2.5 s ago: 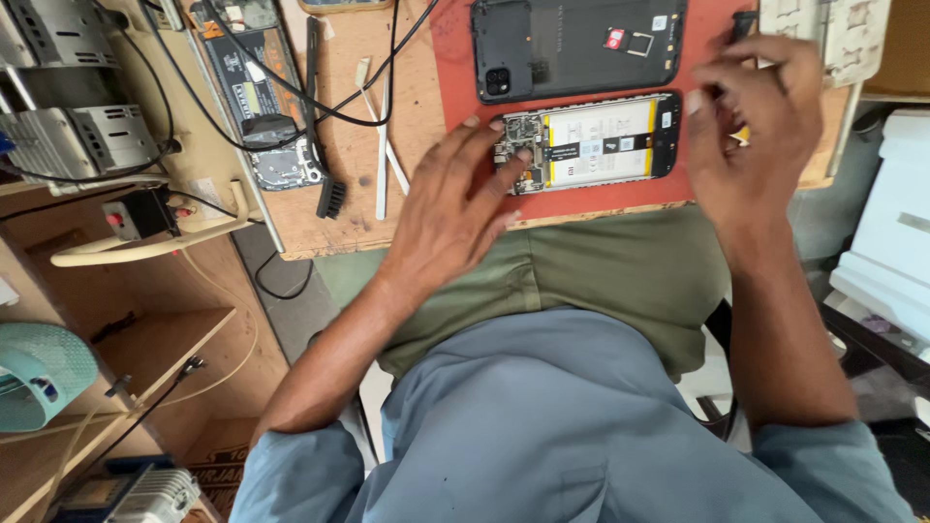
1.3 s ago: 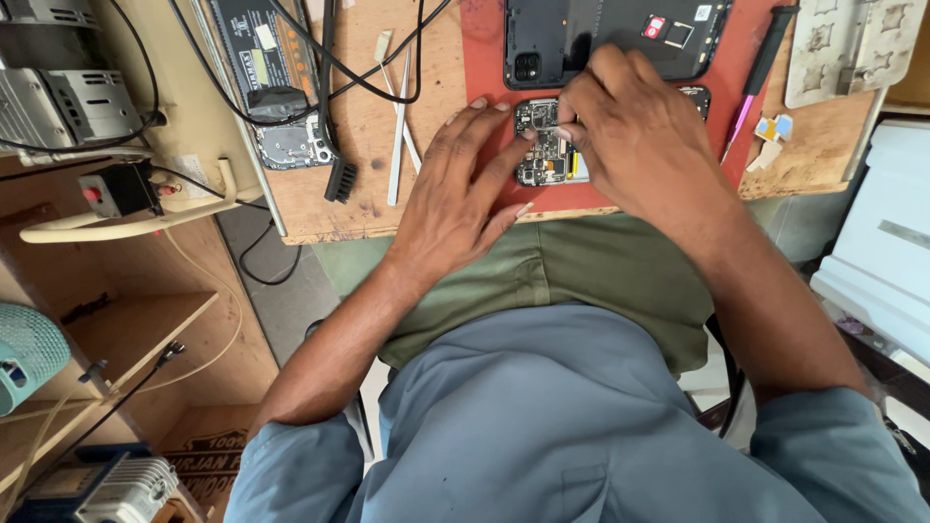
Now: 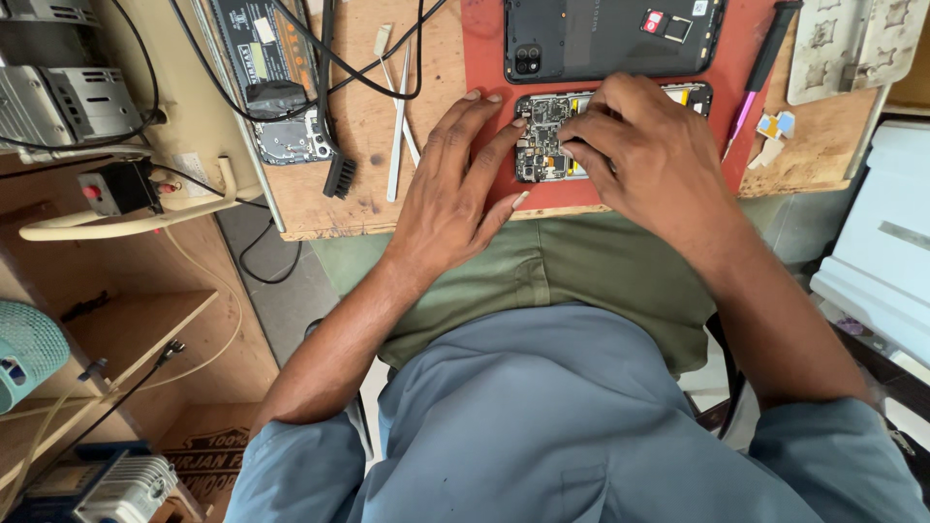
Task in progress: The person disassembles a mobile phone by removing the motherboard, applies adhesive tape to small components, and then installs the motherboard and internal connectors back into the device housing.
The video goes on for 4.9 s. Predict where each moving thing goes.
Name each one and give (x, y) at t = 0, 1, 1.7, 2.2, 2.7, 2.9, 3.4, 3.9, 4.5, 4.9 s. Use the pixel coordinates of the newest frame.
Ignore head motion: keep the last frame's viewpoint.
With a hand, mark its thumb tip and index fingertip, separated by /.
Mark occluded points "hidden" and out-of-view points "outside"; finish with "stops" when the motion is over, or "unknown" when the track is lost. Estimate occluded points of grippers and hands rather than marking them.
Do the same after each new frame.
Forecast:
left hand: (522, 199)/(518, 123) (519, 195)/(527, 138) (539, 169)/(539, 152) (540, 176)/(541, 161) (540, 185)/(544, 153) (543, 182)/(549, 162) (542, 178)/(544, 169) (543, 195)/(544, 183) (550, 181)/(547, 159) (536, 182)/(543, 169)
right hand: (570, 150)/(572, 136) (609, 166)/(607, 154) (589, 178)/(618, 157) (593, 173)/(620, 153) (598, 167)/(622, 153) (597, 168)/(621, 155) (596, 162)/(619, 150) (600, 169)/(627, 164) (593, 177)/(602, 164) (588, 180)/(596, 159)

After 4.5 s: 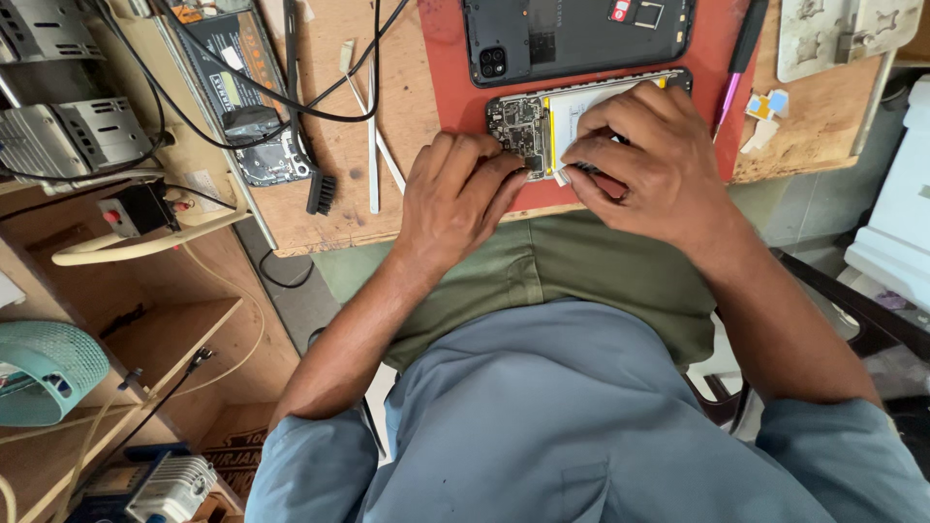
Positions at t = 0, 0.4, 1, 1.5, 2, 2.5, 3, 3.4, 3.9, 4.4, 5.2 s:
phone motherboard: (519, 134) (520, 127) (518, 126) (527, 137) (551, 134) (574, 108) (570, 98) (616, 76) (554, 199) (530, 201) (524, 198)
open phone housing with battery: (586, 123) (586, 123) (586, 122) (582, 130) (581, 130) (569, 131) (570, 136) (580, 125) stops
left hand: (524, 179)/(517, 158) (512, 181)/(514, 168) (508, 185)/(513, 173) (507, 168)/(481, 121) (497, 175)/(490, 129) (514, 184)/(518, 111) (510, 180)/(512, 108) (469, 165)/(483, 111) (515, 228)/(515, 181) (495, 218)/(490, 209) (486, 215)/(489, 209)
right hand: (569, 172)/(575, 159) (565, 176)/(568, 154) (538, 171)/(515, 94) (535, 170)/(540, 108) (560, 180)/(559, 92) (594, 141)/(591, 28) (606, 105)/(601, 23) (662, 64)/(679, 14) (578, 200)/(560, 130) (571, 204)/(554, 178) (577, 192)/(547, 185)

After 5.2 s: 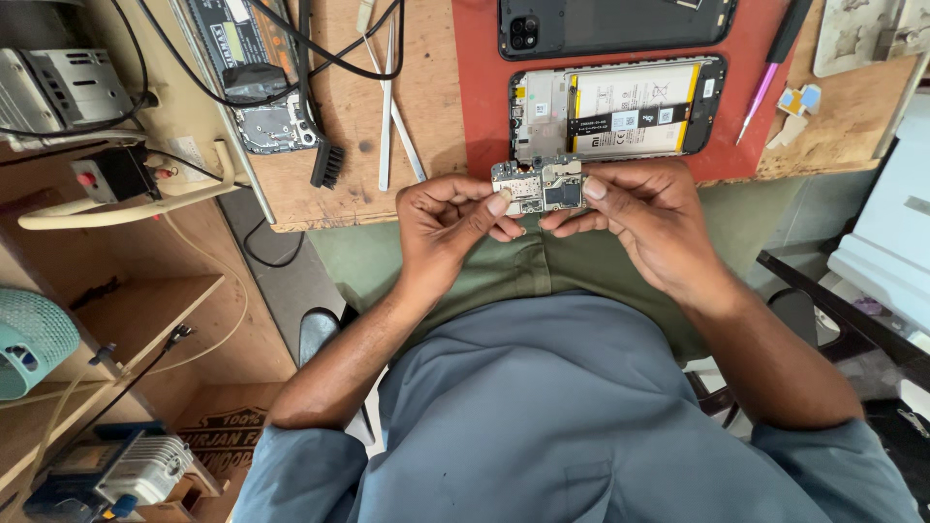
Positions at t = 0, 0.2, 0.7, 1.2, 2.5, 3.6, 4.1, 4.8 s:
phone motherboard: (538, 186) (538, 185) (532, 183) (483, 149) (520, 171) (552, 178) stops
open phone housing with battery: (616, 109) (616, 109) (616, 109) (609, 114) (630, 104) (653, 95) (646, 109) (646, 109)
left hand: (496, 201)/(500, 196) (495, 199)/(501, 195) (488, 200)/(491, 193) (447, 174)/(447, 170) (504, 192)/(480, 138) (521, 208)/(517, 157) (516, 204)/(511, 158) (519, 206)/(508, 148)
right hand: (596, 182)/(564, 174) (596, 181)/(562, 176) (601, 170)/(589, 139) (612, 170)/(636, 93) (625, 151)/(665, 81) (633, 157)/(638, 100) outside outside

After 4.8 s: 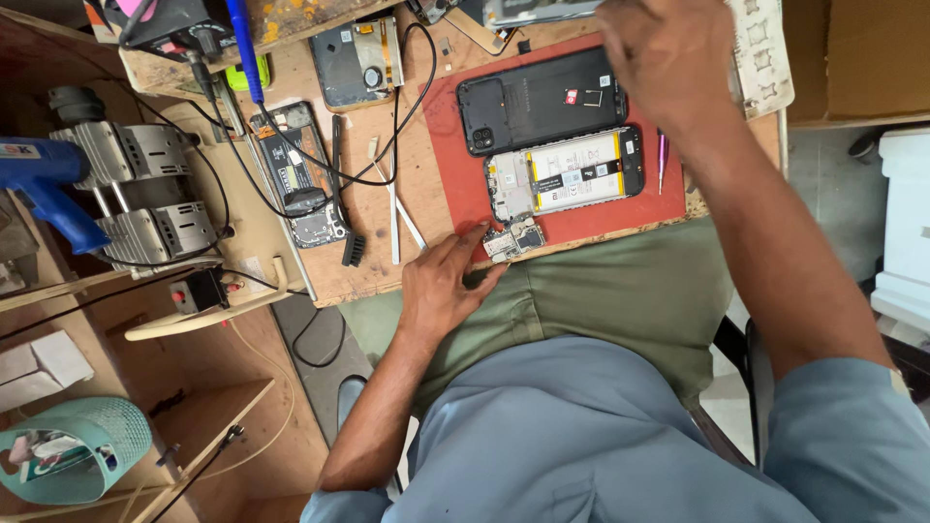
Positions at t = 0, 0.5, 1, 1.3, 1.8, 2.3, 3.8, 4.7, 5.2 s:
phone motherboard: (513, 240) (512, 240) (509, 241) (516, 256) (513, 247) (497, 252) stops
gray phone frame with green circuitry: (541, 9) (442, 22) (446, 30) (446, 30) hidden hidden hidden hidden hidden
roll of masking tape: hidden hidden hidden (646, 43) (619, 133) (615, 150) (580, 209) stops
left hand: (500, 267)/(482, 222) (500, 264)/(484, 217) (495, 266)/(484, 220) (498, 280)/(494, 242) (496, 271)/(486, 230) (485, 281)/(473, 226) (554, 251)/(546, 231) (538, 232)/(538, 228) (540, 244)/(540, 243)
right hand: (613, 27)/(612, 24) (512, 39)/(505, 30) unknown

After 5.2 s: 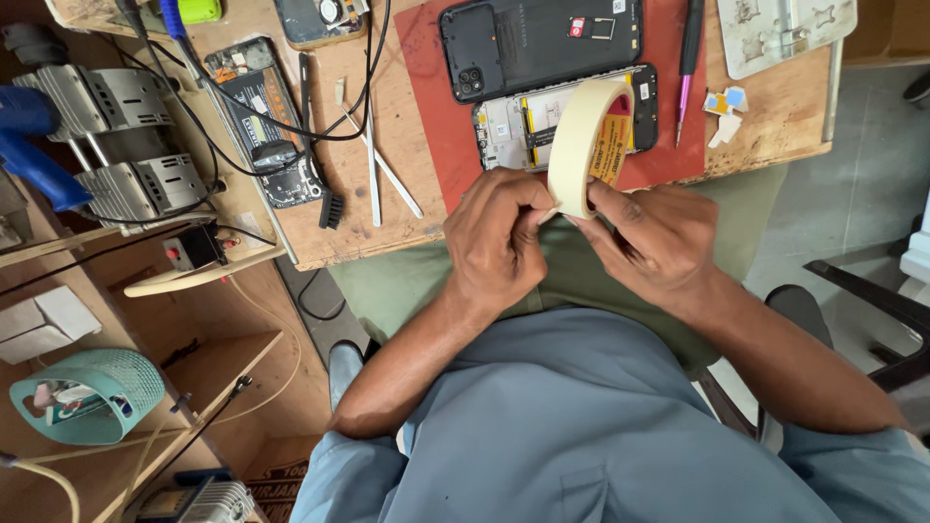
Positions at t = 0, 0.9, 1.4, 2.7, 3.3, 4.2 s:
roll of masking tape: (590, 148) (563, 242) (583, 267) (594, 247) (586, 251) (588, 237)
strip of masking tape: hidden hidden (531, 289) (526, 263) (524, 262) (520, 238)
left hand: (539, 196)/(537, 196) (531, 260)/(524, 261) (513, 292)/(505, 288) (505, 265)/(498, 262) (498, 259)/(492, 256) (492, 242)/(492, 238)
right hand: (577, 209)/(589, 175) (557, 300)/(577, 281) (556, 301)/(582, 293) (551, 261)/(553, 241) (550, 264)/(550, 246) (547, 247)/(552, 231)

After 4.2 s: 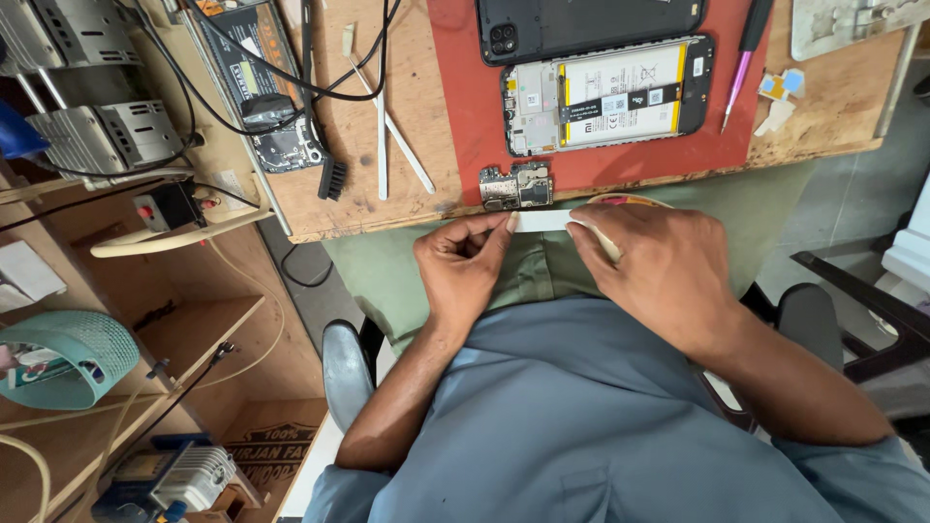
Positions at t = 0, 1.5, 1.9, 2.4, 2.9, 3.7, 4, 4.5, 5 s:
phone motherboard: (516, 185) (516, 185) (516, 185) (516, 185) (516, 185) (525, 185) (527, 197) (548, 206) (548, 208)
roll of masking tape: (622, 225) (629, 244) (588, 311) hidden hidden hidden hidden hidden hidden
strip of masking tape: (542, 221) (517, 267) (362, 221) (432, 212) (534, 240) (610, 203) (604, 206) (599, 218) (606, 221)
left hand: (508, 221)/(507, 217) (531, 263)/(499, 265) (405, 220)/(375, 240) (421, 214)/(411, 216) (523, 233)/(518, 238) (516, 208)/(506, 164) (527, 214)/(513, 170) (551, 210)/(541, 181) (551, 211)/(535, 176)
right hand: (575, 233)/(582, 216) (566, 274)/(560, 261) (560, 336)/(554, 332) (810, 51)/(816, 37) (553, 282)/(553, 235) (622, 205)/(630, 202) (614, 211)/(624, 193) (606, 219)/(612, 189) (612, 213)/(604, 195)

